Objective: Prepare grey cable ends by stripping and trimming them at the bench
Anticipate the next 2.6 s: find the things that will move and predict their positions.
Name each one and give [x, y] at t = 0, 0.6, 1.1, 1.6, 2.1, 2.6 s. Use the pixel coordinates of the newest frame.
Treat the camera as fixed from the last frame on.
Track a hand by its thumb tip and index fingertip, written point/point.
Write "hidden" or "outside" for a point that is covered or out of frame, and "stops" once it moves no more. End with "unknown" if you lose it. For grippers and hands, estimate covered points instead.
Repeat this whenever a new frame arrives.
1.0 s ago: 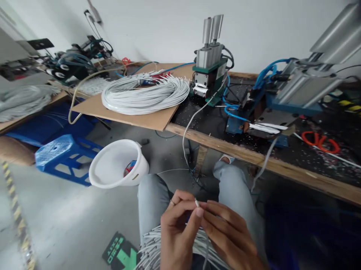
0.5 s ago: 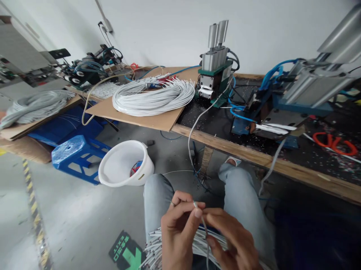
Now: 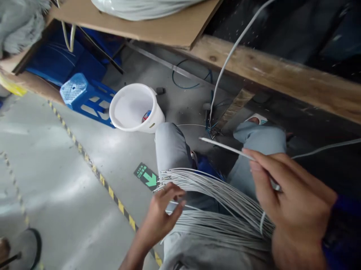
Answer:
grey cable: [240, 153] [190, 169] hidden hidden hidden hidden
grey cable: hidden [145, 212] [219, 171] [232, 199] [247, 204] [265, 221]
left hand: [185, 200]/[189, 195] [173, 214]/[183, 214] [207, 223]/[211, 205] [235, 182]/[240, 201] [238, 165]/[236, 172] [242, 177]/[244, 183]
right hand: [246, 167]/[237, 152] [198, 184]/[190, 174] [228, 194]/[221, 188] [252, 177]/[241, 167] [236, 177]/[237, 184] [245, 187]/[242, 191]

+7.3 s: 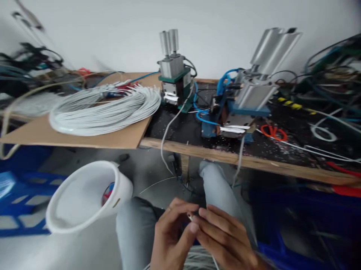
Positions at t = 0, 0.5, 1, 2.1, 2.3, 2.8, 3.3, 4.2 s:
grey cable: [222, 214] outside outside [172, 261] [165, 268] hidden hidden hidden

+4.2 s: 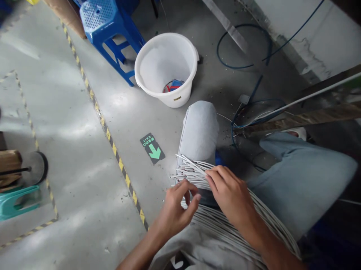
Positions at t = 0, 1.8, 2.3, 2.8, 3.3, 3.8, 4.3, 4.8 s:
grey cable: hidden hidden hidden [256, 193] [255, 188] [255, 187] [255, 185] [264, 188]
right hand: [210, 175]/[206, 176] outside/[352, 211] unknown

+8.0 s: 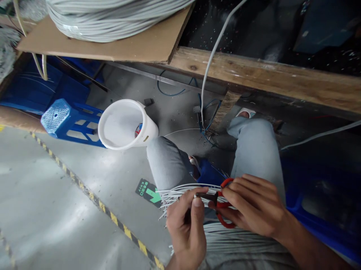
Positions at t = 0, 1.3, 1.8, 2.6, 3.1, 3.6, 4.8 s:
red-handled scissors: [221, 201] [221, 195] [222, 194] [223, 192] [223, 194] [278, 178] [233, 213]
grey cable: [195, 197] [195, 196] [192, 195] [194, 192] [194, 194] [180, 186] [183, 193]
left hand: [196, 197]/[203, 191] [199, 193]/[206, 191] [194, 192]/[200, 189] [196, 190]/[203, 188] [198, 193]/[205, 190] [178, 184]/[188, 185] [185, 191]/[201, 203]
right hand: [218, 205]/[221, 197] [225, 195]/[222, 193] [228, 197]/[226, 193] [226, 196]/[226, 191] [227, 195]/[227, 195] [245, 171]/[259, 174] [213, 208]/[227, 208]

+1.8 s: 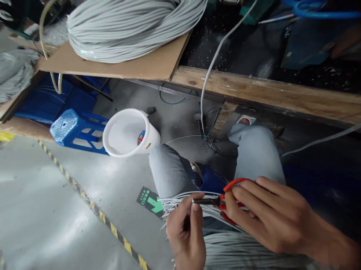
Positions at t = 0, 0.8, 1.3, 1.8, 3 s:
red-handled scissors: [225, 202] [225, 200] [226, 202] [281, 185] [237, 222]
grey cable: [193, 202] [196, 199] [196, 201] [182, 193] [185, 200]
left hand: [196, 199]/[201, 196] [198, 197]/[204, 195] [199, 200]/[206, 197] [181, 191]/[190, 193] [187, 198]/[203, 210]
right hand: [229, 203]/[227, 200] [227, 203]/[227, 198] [227, 202]/[227, 202] [244, 178]/[258, 181] [214, 215]/[228, 216]

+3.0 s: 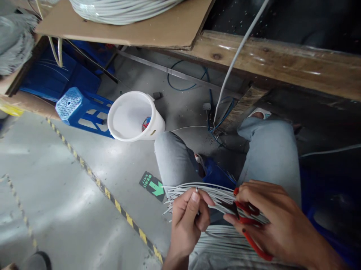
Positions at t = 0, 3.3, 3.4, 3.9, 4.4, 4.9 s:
grey cable: [196, 191] [321, 174] outside outside outside outside
right hand: [228, 211]/[245, 214] [330, 173]/[288, 180] outside/[355, 176] [349, 162]/[310, 177] [358, 145]/[336, 166] outside

